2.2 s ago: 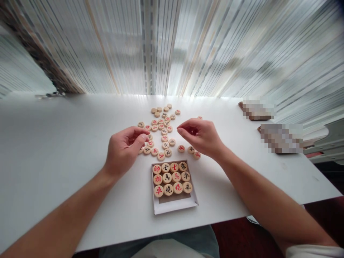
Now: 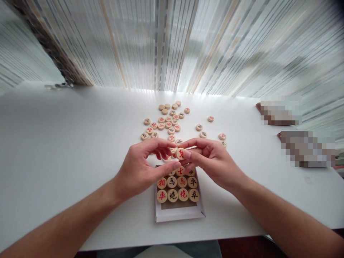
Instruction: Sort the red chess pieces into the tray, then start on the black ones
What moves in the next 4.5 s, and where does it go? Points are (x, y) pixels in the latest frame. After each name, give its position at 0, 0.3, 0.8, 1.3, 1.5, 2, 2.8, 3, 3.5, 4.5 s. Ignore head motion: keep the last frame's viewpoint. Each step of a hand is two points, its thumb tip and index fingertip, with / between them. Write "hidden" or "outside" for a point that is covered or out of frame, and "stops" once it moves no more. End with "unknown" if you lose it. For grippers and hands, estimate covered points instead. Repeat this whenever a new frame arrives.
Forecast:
left hand: (179, 162)/(176, 147) (180, 164)/(179, 152) (179, 163)/(183, 152) (181, 159)/(182, 149) (181, 161)/(183, 151) (180, 165)/(182, 155) (181, 163)/(183, 153) (184, 165)/(184, 152) (182, 167)/(181, 151) (183, 169)/(181, 151)
right hand: (181, 155)/(179, 151) (179, 159)/(177, 155) (179, 160)/(182, 159) (180, 162)/(176, 149) (180, 169)/(175, 150) (178, 170)/(176, 153) (176, 166)/(174, 154) (181, 159)/(176, 149) (182, 158)/(176, 147) (180, 175)/(178, 151)

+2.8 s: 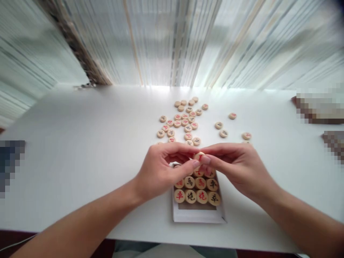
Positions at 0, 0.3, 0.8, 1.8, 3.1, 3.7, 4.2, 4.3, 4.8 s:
round wooden chess piece with red 兵: (200, 158) (204, 156) (204, 156) (204, 157) (204, 158) (205, 155) (206, 154) (206, 154) (203, 152)
left hand: (204, 163)/(206, 152) (208, 166)/(208, 151) (205, 167)/(206, 151) (206, 169)/(205, 150) (204, 163)/(208, 155) (209, 162)/(208, 149) (207, 164)/(201, 148) (206, 161)/(202, 148) (202, 159)/(203, 149)
right hand: (200, 166)/(197, 153) (206, 158)/(198, 147) (207, 158)/(200, 146) (205, 176)/(201, 149) (206, 171)/(199, 154) (209, 165)/(205, 148) (208, 172)/(201, 147) (208, 168)/(200, 146) (203, 168)/(204, 147)

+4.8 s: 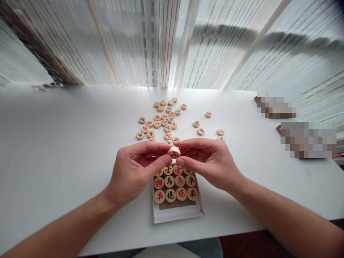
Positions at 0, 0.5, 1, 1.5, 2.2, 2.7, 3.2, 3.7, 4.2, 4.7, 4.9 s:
round wooden chess piece with red 兵: (174, 152) (174, 153) (175, 154) (179, 157) (177, 159) (177, 157) (173, 153) (174, 157) (174, 161) (170, 212) (168, 213)
left hand: (175, 159)/(174, 149) (177, 163)/(175, 148) (179, 168)/(176, 149) (179, 164)/(179, 156) (180, 168)/(181, 153) (179, 166)/(177, 154) (176, 155)/(175, 149) (178, 161)/(172, 155) (177, 164)/(175, 155) (163, 142)/(165, 148) (164, 143)/(166, 149)
right hand: (175, 168)/(174, 148) (177, 162)/(172, 155) (173, 173)/(174, 149) (173, 174)/(175, 157) (175, 173)/(172, 157) (175, 168)/(172, 154) (177, 159)/(168, 150) (171, 166)/(165, 155) (174, 166)/(169, 161) (176, 217)/(173, 218) (171, 221)/(168, 221)

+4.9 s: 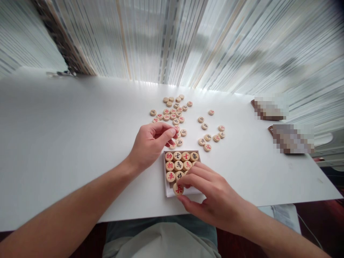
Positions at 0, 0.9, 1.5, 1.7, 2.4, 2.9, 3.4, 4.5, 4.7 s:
round wooden chess piece with red 兵: (178, 188) (172, 188) stops
round wooden chess piece with red 兵: (207, 148) (207, 148) (207, 148) (207, 148) (207, 148) (207, 143) (187, 136) (190, 137) (191, 137)
left hand: (179, 129)/(180, 134) (179, 130)/(180, 136) (179, 130)/(180, 135) (179, 130)/(180, 135) (170, 124)/(171, 128) (175, 128)/(176, 133) (185, 135)/(183, 135) (193, 149)/(189, 135) (194, 149)/(189, 136)
right hand: (182, 193)/(180, 192) (180, 199)/(174, 197) (177, 203)/(170, 202) (180, 202)/(174, 202) (209, 144)/(216, 144) (204, 146)/(208, 147) (187, 143)/(178, 136) (188, 149)/(184, 133) (189, 148)/(186, 135)

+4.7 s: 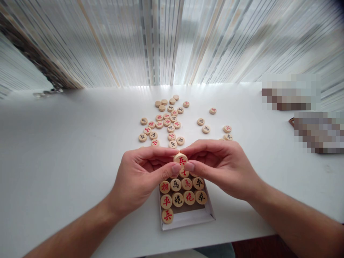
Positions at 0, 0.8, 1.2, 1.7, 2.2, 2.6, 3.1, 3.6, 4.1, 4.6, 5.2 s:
round wooden chess piece with red 兵: (181, 161) (181, 162) (182, 159) (184, 163) (186, 164) (184, 163) (186, 167) (186, 164) (186, 167) (182, 158) (183, 159)
left hand: (189, 173)/(181, 155) (187, 166)/(183, 155) (188, 167)/(183, 152) (186, 172)/(185, 156) (182, 173)/(188, 158) (180, 170)/(184, 156) (183, 176)/(192, 161) (182, 171)/(186, 157) (187, 178)/(192, 163) (183, 164)/(183, 154) (181, 165)/(180, 151)
right hand: (180, 174)/(177, 156) (181, 166)/(177, 151) (184, 171)/(177, 148) (183, 181)/(179, 157) (183, 165)/(177, 154) (182, 174)/(176, 155) (181, 176)/(184, 163) (184, 177)/(181, 157) (184, 179)/(183, 164) (183, 172)/(180, 154) (181, 168)/(179, 152)

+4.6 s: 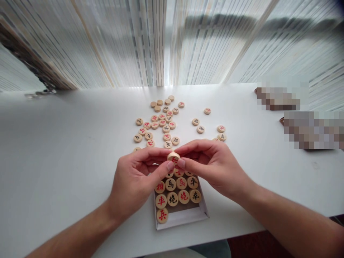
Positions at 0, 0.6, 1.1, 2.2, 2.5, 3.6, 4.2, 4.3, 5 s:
round wooden chess piece with red 兵: (174, 158) (175, 158) (175, 158) (174, 156) (176, 160) (179, 170) stops
left hand: (177, 164)/(176, 154) (174, 165)/(173, 151) (173, 165)/(172, 152) (171, 162)/(174, 152) (175, 168)/(176, 151) (182, 174)/(188, 169) (185, 176)/(182, 163) (185, 177)/(184, 165) (180, 178)/(186, 161)
right hand: (174, 171)/(172, 154) (173, 167)/(172, 152) (174, 163)/(167, 150) (175, 161)/(168, 159) (176, 159)/(176, 171) (169, 185)/(183, 177) (173, 181)/(177, 178) (173, 185)/(179, 181) (175, 174)/(181, 181)

